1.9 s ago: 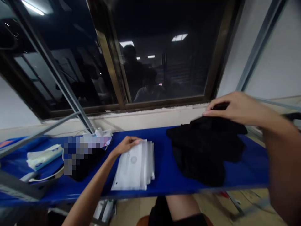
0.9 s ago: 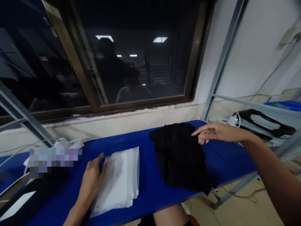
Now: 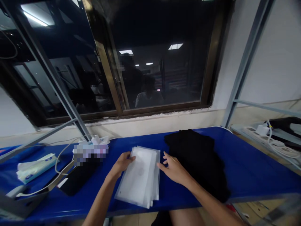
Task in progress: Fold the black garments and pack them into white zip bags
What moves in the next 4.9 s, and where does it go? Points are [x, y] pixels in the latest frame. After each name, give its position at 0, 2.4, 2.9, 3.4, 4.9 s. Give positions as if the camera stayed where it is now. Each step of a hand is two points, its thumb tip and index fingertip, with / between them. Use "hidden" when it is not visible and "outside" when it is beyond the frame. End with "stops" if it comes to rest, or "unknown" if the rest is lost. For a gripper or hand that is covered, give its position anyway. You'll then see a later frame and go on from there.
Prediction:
stack of white zip bags: [140, 177] [142, 164] [143, 164] [139, 167] [140, 166]

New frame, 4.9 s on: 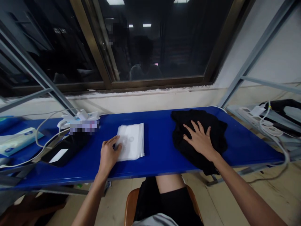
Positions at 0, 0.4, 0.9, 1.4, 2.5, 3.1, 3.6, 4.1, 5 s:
stack of white zip bags: [130, 141] [130, 145] [130, 145] [130, 145] [130, 145] [118, 144] [121, 142] stops
black garment: [199, 137] [199, 137] [203, 136] [211, 121] [175, 150] [172, 149] [171, 150] [169, 148] [159, 144]
left hand: [120, 144]/[120, 137] [125, 138]/[128, 136] [196, 133]/[188, 115] [191, 111]/[190, 100] [119, 138]/[117, 136] [109, 140]/[107, 134] [147, 124]/[144, 124] [151, 122]/[147, 121] [133, 124]/[138, 126]
right hand: [185, 134]/[184, 126] [191, 130]/[188, 120] [203, 114]/[201, 112] [243, 32]/[234, 38] [201, 128]/[195, 127] [197, 133]/[192, 127] [163, 128]/[165, 122] [163, 125]/[168, 119] [168, 125]/[164, 122]

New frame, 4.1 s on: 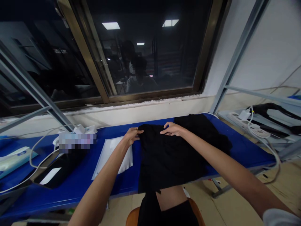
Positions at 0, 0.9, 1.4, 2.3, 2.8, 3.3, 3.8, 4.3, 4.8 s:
black garment: [167, 157] [156, 154] [159, 152] [164, 157] [161, 148] [159, 152] [160, 153] [164, 152] [165, 157]
left hand: [148, 132]/[144, 131] [131, 135]/[135, 137] [146, 135]/[148, 129] [142, 158]/[149, 158] [145, 135]/[147, 127] [146, 145]/[151, 143] [146, 136]/[148, 134] [144, 144]/[149, 142] [151, 171]/[158, 162]
right hand: [160, 134]/[164, 128] [165, 134]/[160, 131] [159, 136]/[157, 133] [191, 151]/[186, 156] [180, 128]/[176, 121] [172, 143]/[165, 145] [171, 133]/[167, 131] [184, 136]/[180, 138] [195, 167]/[183, 163]

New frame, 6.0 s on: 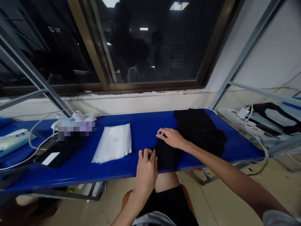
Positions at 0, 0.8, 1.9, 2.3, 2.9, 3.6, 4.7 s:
black garment: [166, 153] [156, 139] [152, 125] [152, 123] [150, 128] [157, 129] [159, 131]
white zip bag: hidden hidden hidden hidden hidden [112, 140] [150, 116]
left hand: [154, 156]/[158, 150] [150, 126]/[149, 119] [149, 124]/[149, 118] [150, 127]/[148, 113] [147, 122]/[144, 121] [125, 136]/[124, 139] [144, 127]/[149, 118]
right hand: [156, 136]/[157, 135] [156, 134]/[151, 121] [157, 125]/[154, 120] [156, 126]/[154, 117] [157, 129]/[159, 112] [159, 123]/[157, 122] [159, 127]/[158, 123]

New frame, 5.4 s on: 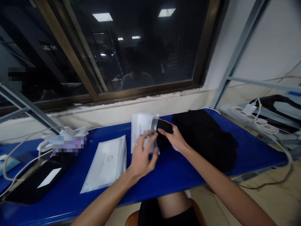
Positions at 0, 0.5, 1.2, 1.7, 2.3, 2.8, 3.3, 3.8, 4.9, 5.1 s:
black garment: [163, 134] [163, 137] [162, 140] [160, 139] [159, 136] [159, 133] [156, 138] [152, 139] [144, 129] [151, 122]
white zip bag: [144, 132] [145, 142] [143, 141] [148, 143] [146, 130] [148, 133] [150, 138] [150, 139] [141, 129] [150, 124]
left hand: [154, 148]/[156, 132] [144, 141]/[144, 136] [149, 143]/[144, 135] [152, 141]/[146, 129] [153, 143]/[152, 143] [157, 148]/[160, 150] [150, 145]/[146, 131] [152, 145]/[150, 138] [140, 132]/[140, 129] [134, 128]/[121, 118]
right hand: [158, 129]/[156, 120] [157, 143]/[156, 122] [157, 137]/[155, 126] [152, 148]/[153, 121] [150, 145]/[158, 117] [152, 138]/[155, 122] [153, 141]/[152, 129] [158, 133]/[164, 118] [156, 134]/[157, 121] [162, 128]/[162, 122]

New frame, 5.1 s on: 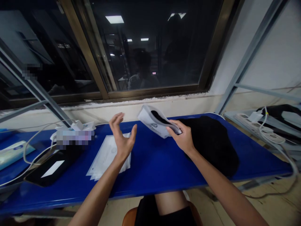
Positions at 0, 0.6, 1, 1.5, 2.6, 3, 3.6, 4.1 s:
stack of white zip bags: [108, 157] [108, 157] [108, 157] [108, 157] [108, 157] [111, 164] [125, 162] [122, 160]
black garment: [157, 121] [160, 124] [161, 126] [164, 129] hidden hidden hidden hidden
white zip bag: [157, 122] [148, 137] [147, 138] [162, 132] [140, 126] [129, 128] stops
left hand: [141, 125]/[130, 114] [161, 138]/[161, 131] [163, 140]/[165, 139] [140, 123]/[140, 123] [147, 124]/[142, 119] [124, 127]/[121, 122] [118, 157]/[119, 148] [111, 157]/[112, 147]
right hand: [167, 127]/[168, 122] [165, 133]/[163, 135] [163, 135]/[160, 139] [184, 120]/[184, 122] [153, 143]/[153, 145] [127, 176]/[125, 161] [141, 135]/[143, 131] [143, 131]/[141, 123]

